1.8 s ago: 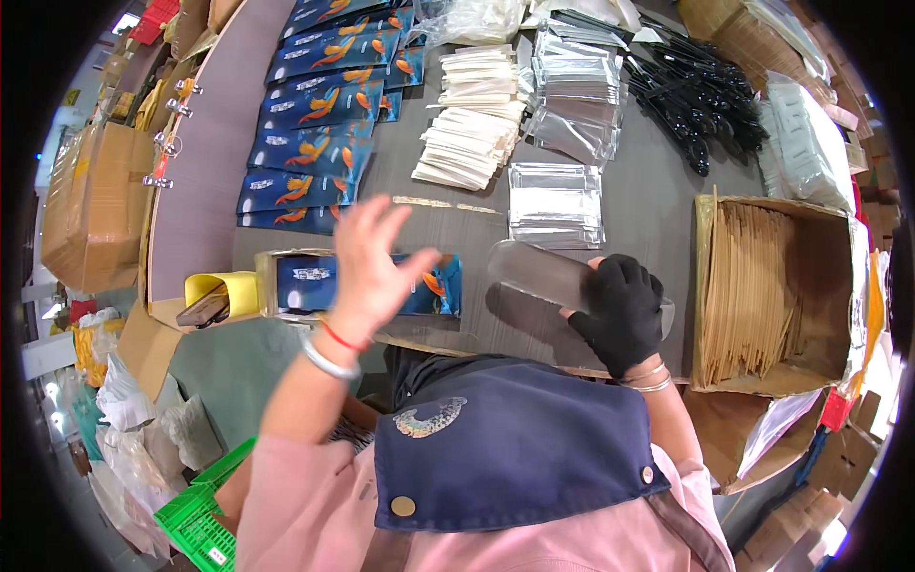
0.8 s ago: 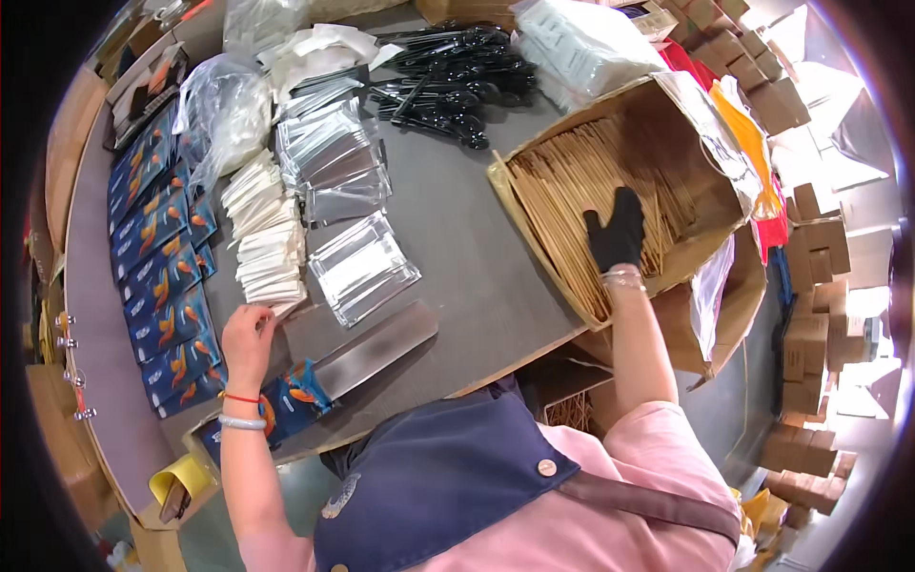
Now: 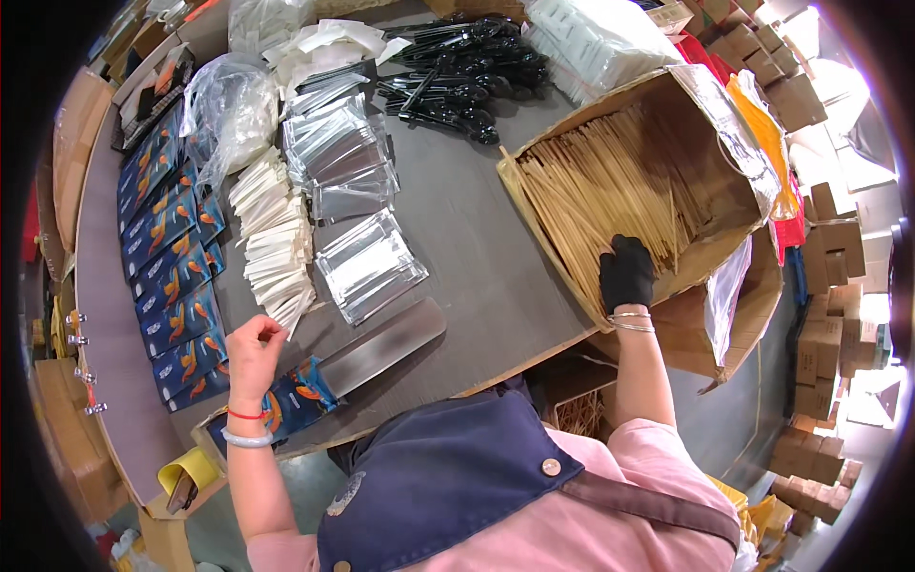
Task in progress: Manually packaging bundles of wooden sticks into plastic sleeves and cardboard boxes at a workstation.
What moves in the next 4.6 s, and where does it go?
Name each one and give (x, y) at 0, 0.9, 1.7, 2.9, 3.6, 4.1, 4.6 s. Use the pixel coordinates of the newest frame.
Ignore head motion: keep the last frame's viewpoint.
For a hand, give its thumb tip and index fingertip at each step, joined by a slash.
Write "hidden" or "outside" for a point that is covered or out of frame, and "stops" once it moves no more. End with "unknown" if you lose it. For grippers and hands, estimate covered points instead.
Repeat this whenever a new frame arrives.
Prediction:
long metal guide scoop: (375, 352) (375, 352) (375, 352) (426, 305) (415, 343) (380, 355) (379, 353)
blue printed pouch: (277, 409) (277, 409) (277, 409) (195, 356) (184, 337) stops
pair of wooden chopsticks: hidden (445, 243) (385, 308) hidden hidden hidden hidden
clear plastic packet: hidden (375, 262) (381, 350) hidden hidden hidden hidden
white wrapped toothpick: (292, 323) hidden (375, 351) hidden hidden hidden hidden
white wrapped toothpick: hidden hidden hidden (304, 312) (304, 312) (304, 312) (336, 298)
left hand: (282, 334)/(278, 331) (357, 286)/(349, 271) (365, 372)/(350, 350) (258, 366)/(253, 342) (346, 377)/(287, 349) (341, 375)/(290, 345) (332, 308)/(322, 307)
right hand: (604, 250)/(613, 241) (487, 279)/(484, 273) (454, 311)/(438, 293) (436, 337)/(428, 286) (427, 368)/(403, 325) (384, 386)/(363, 340) (626, 238)/(637, 231)

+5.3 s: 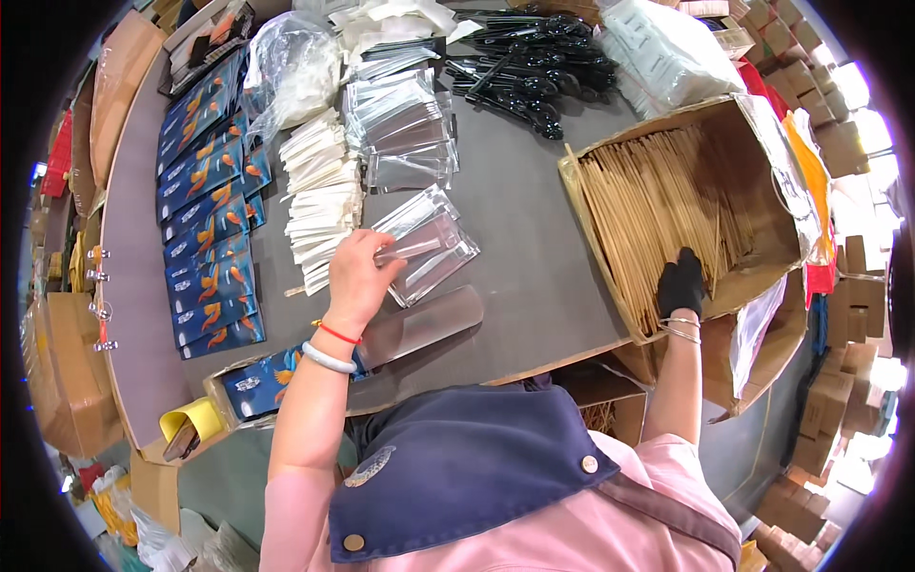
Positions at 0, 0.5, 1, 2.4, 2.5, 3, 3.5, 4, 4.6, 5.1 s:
long metal guide scoop: (415, 329) (415, 329) (415, 329) (454, 318) (428, 326) (418, 327) (418, 327) (418, 327) (418, 327) (451, 303)
blue printed pouch: (289, 376) (289, 376) (314, 370) (206, 286) stops
blue printed pouch: hidden hidden hidden (292, 376) (293, 374) (291, 376) (291, 376) (291, 376) (314, 366) (318, 360)
pair of wooden chopsticks: hidden (460, 285) (425, 317) hidden hidden hidden hidden hidden hidden hidden
pair of wooden chopsticks: hidden hidden hidden hidden hidden hidden hidden (523, 244) (424, 314) hidden
clear plastic packet: (422, 246) (423, 327) (416, 330) hidden hidden hidden hidden hidden hidden hidden
clear plastic packet: hidden hidden hidden hidden hidden hidden (419, 241) (424, 308) (415, 330) hidden
white wrapped toothpick: (412, 250) (416, 328) hidden hidden hidden hidden hidden hidden hidden hidden
white wrapped toothpick: hidden hidden hidden hidden hidden (343, 276) (404, 239) (414, 311) hidden hidden
left hand: (399, 263)/(388, 244) (396, 344)/(389, 324) (397, 368)/(378, 315) (369, 347)/(317, 312) (368, 345)/(319, 311) (323, 274)/(324, 273) (391, 259)/(384, 253) (397, 325)/(388, 310) (396, 368)/(383, 313) (395, 362)/(412, 320)
right hand: (672, 261)/(678, 251) (523, 288)/(507, 272) (464, 314)/(455, 300) (448, 349)/(436, 299) (420, 358)/(410, 308) (633, 247)/(646, 230) (666, 264)/(673, 252) (601, 266)/(595, 259) (463, 303)/(459, 291) (421, 334)/(423, 300)

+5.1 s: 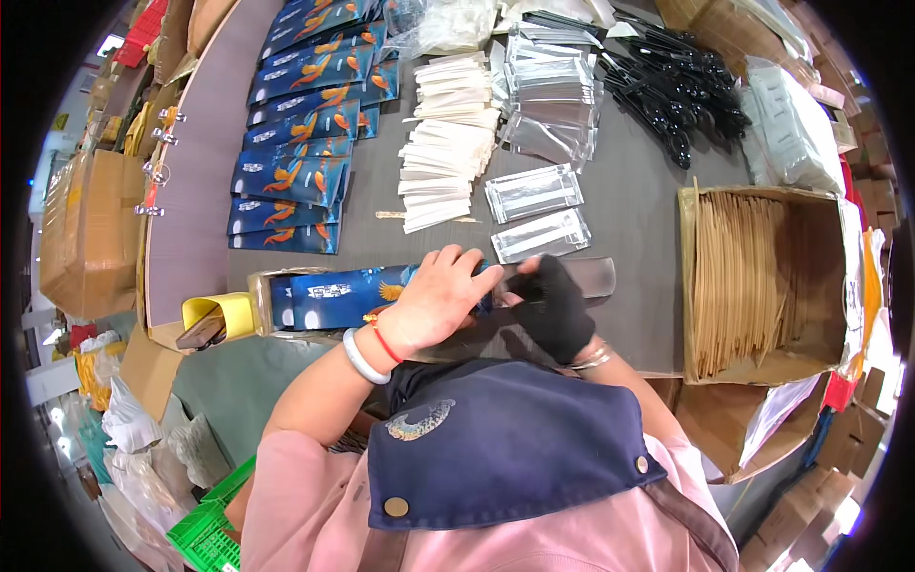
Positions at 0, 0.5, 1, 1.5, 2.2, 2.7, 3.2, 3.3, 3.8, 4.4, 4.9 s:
long metal guide scoop: (540, 282) (572, 273) (536, 297) (506, 295) (506, 295) (506, 295) (506, 295) (506, 295) (506, 295) (539, 278) (564, 289)
blue printed pouch: (389, 292) (286, 211) (288, 182) (288, 182) (288, 182) (288, 182) (288, 182) (288, 182) (288, 182) (288, 182) hidden
blue printed pouch: hidden (360, 298) (356, 298) (358, 298) (358, 298) (358, 298) (356, 300) (355, 298) (389, 295) (388, 292) (284, 178)
pair of wooden chopsticks: hidden hidden hidden hidden hidden hidden (648, 260) (563, 289) (511, 283) hidden hidden
clear plastic packet: hidden hidden (540, 239) (540, 239) (549, 239) (509, 294) (501, 298) (501, 298) (500, 276) hidden hidden
white wrapped toothpick: hidden hidden hidden (444, 218) (535, 236) (503, 289) (493, 294) (493, 294) hidden hidden hidden
left hand: (466, 319)/(503, 285) (364, 234)/(368, 209) (449, 296)/(406, 241) (428, 222)/(424, 219) (521, 251)/(519, 230) (486, 296)/(489, 278) (451, 321)/(456, 278) (442, 329)/(447, 274) (473, 318)/(480, 263) (460, 306)/(490, 288) (443, 290)/(404, 239)
right hand: (505, 302)/(521, 269) (569, 303)/(588, 256) (520, 325)/(529, 275) (688, 282)/(705, 267) (721, 311)/(727, 311) (728, 312)/(735, 308) (687, 303)/(686, 286) (613, 303)/(607, 288) (540, 287)/(544, 270) (520, 313)/(530, 258) (547, 312)/(563, 267)

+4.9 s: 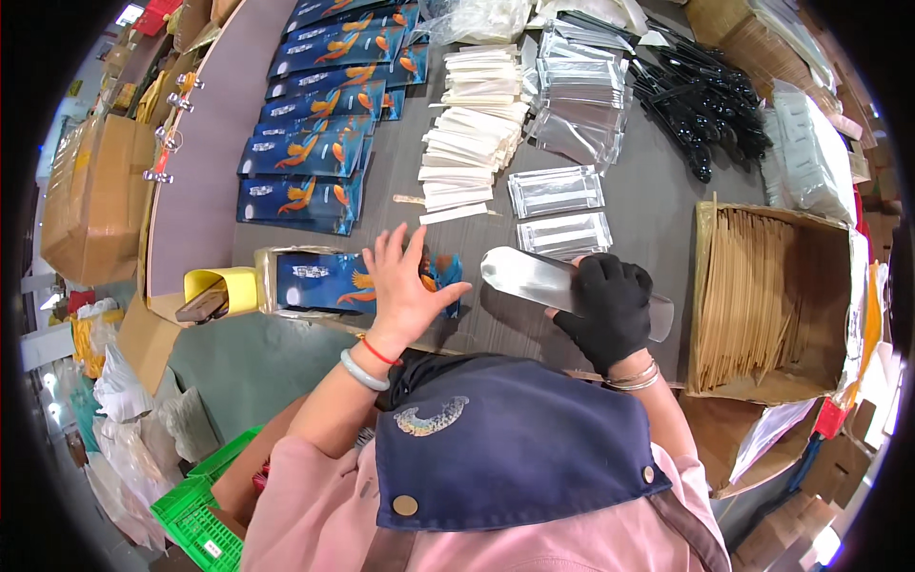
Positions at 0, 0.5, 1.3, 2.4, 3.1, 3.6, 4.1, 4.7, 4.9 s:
long metal guide scoop: (575, 290) (504, 290) (519, 289) (519, 289) (572, 275) (534, 295) (542, 284) stops
blue printed pouch: (369, 283) (366, 280) (367, 284) (393, 285) (300, 162) stops
clear plastic packet: (563, 236) (563, 236) (570, 236) (529, 290) hidden hidden hidden hidden hidden
white wrapped toothpick: (455, 213) (455, 213) (558, 234) (511, 276) hidden hidden hidden hidden hidden
white wrapped toothpick: hidden hidden hidden hidden hidden hidden (464, 199) (540, 189) (553, 196)
left hand: (455, 281)/(420, 226) (452, 270)/(432, 226) (537, 247)/(536, 224) (477, 319)/(493, 262) (411, 252)/(394, 204) (454, 287)/(415, 232) (444, 206)/(440, 202) (513, 201)/(511, 197) (535, 206)/(533, 189)
right hand: (558, 312)/(578, 268) (477, 314)/(485, 260) (726, 338)/(734, 335) (575, 287)/(572, 277) (565, 308)/(585, 258) (523, 324)/(534, 272) (705, 296)/(721, 289) (736, 332)/(744, 332) (758, 340)/(755, 335)

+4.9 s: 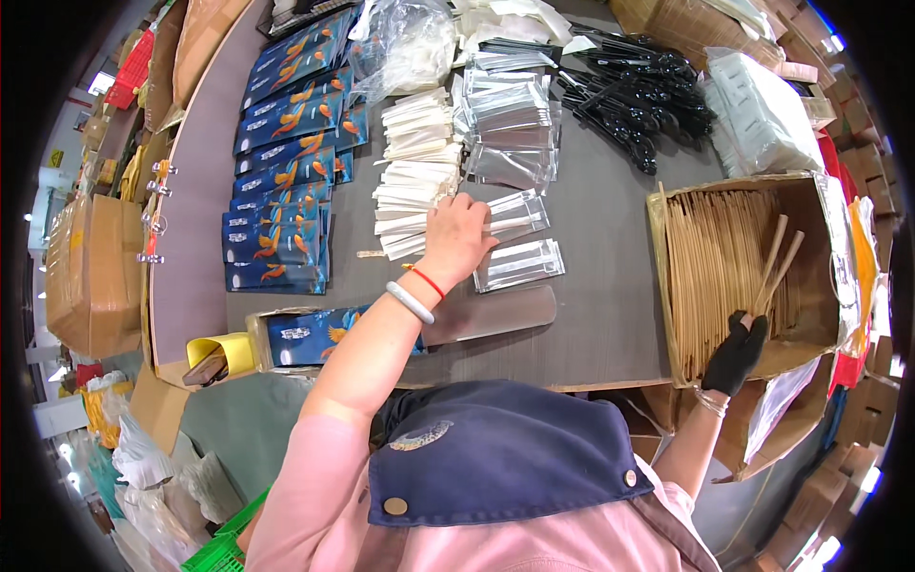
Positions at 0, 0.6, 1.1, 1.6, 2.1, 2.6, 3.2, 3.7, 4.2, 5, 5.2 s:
long metal guide scoop: (480, 316) (480, 316) (480, 316) (510, 288) (494, 320) (438, 327) (481, 314) (481, 314) (481, 314) (481, 314) (485, 305)
blue printed pouch: (340, 335) (344, 332) (375, 327) (275, 254) (273, 265) stops
blue printed pouch: hidden hidden hidden (349, 332) (348, 334) (343, 333) (343, 333) (343, 333) (346, 334) (372, 328) (372, 326)
pair of wooden chopsticks: (773, 269) (502, 314) (476, 308) hidden hidden hidden hidden hidden hidden hidden hidden
pair of wooden chopsticks: hidden hidden hidden hidden hidden hidden hidden (688, 233) (490, 319) hidden hidden
clear plastic packet: (508, 217) (481, 315) hidden hidden hidden hidden hidden hidden hidden hidden hidden
clear plastic packet: hidden hidden hidden hidden (511, 263) (511, 263) (522, 261) (511, 270) (475, 318) hidden hidden
white wrapped toothpick: (503, 225) (474, 321) hidden hidden hidden hidden hidden hidden hidden hidden hidden
white wrapped toothpick: hidden hidden hidden hidden hidden hidden (510, 257) (499, 266) (467, 315) hidden hidden
left hand: (489, 237)/(484, 221) (436, 345)/(429, 296) (457, 339)/(462, 290) (358, 279)/(357, 252) (431, 329)/(391, 280) (416, 284)/(405, 257) (486, 271)/(481, 264) (488, 293)/(478, 276) (431, 355)/(429, 302) (457, 341)/(464, 287) (446, 339)/(475, 302)
right hand: (743, 316)/(740, 312) (557, 314)/(545, 298) (488, 318)/(491, 296) (532, 319)/(546, 272) (522, 344)/(524, 296) (481, 334)/(484, 282) (708, 313)/(716, 306) (716, 301)/(715, 296) (552, 321)/(542, 306) (470, 330)/(475, 304) (496, 332)/(502, 283)

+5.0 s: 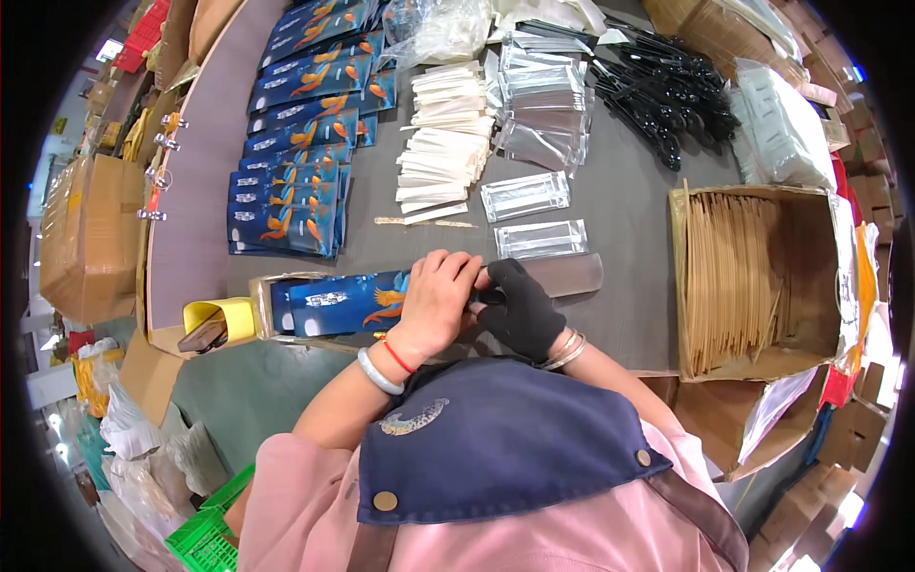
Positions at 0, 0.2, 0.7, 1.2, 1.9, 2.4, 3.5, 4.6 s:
long metal guide scoop: (529, 279) (519, 281) (554, 262) (545, 290) (501, 295) (501, 295) (501, 295) (554, 291)
blue printed pouch: (383, 300) (384, 298) (347, 232) (278, 218) (278, 218) (278, 218) (278, 218) hidden
blue printed pouch: hidden hidden (370, 307) (356, 302) (354, 303) (354, 303) (380, 306) (277, 222)
clear plastic packet: hidden hidden hidden (538, 242) (538, 242) (549, 241) (497, 292) hidden
white wrapped toothpick: hidden hidden hidden hidden (441, 210) (544, 232) hidden hidden
left hand: (471, 319)/(484, 263) (460, 316)/(494, 280) (408, 264)/(431, 245) (444, 301)/(400, 248) (423, 218)/(421, 212) (522, 255)/(524, 233) (466, 326)/(471, 271) (443, 301)/(404, 249)
right hand: (486, 308)/(493, 282) (512, 312)/(523, 262) (558, 294)/(574, 239) (541, 315)/(553, 268) (670, 277)/(686, 263) (718, 314)/(721, 312) (560, 285)/(553, 275) (544, 316)/(554, 266)

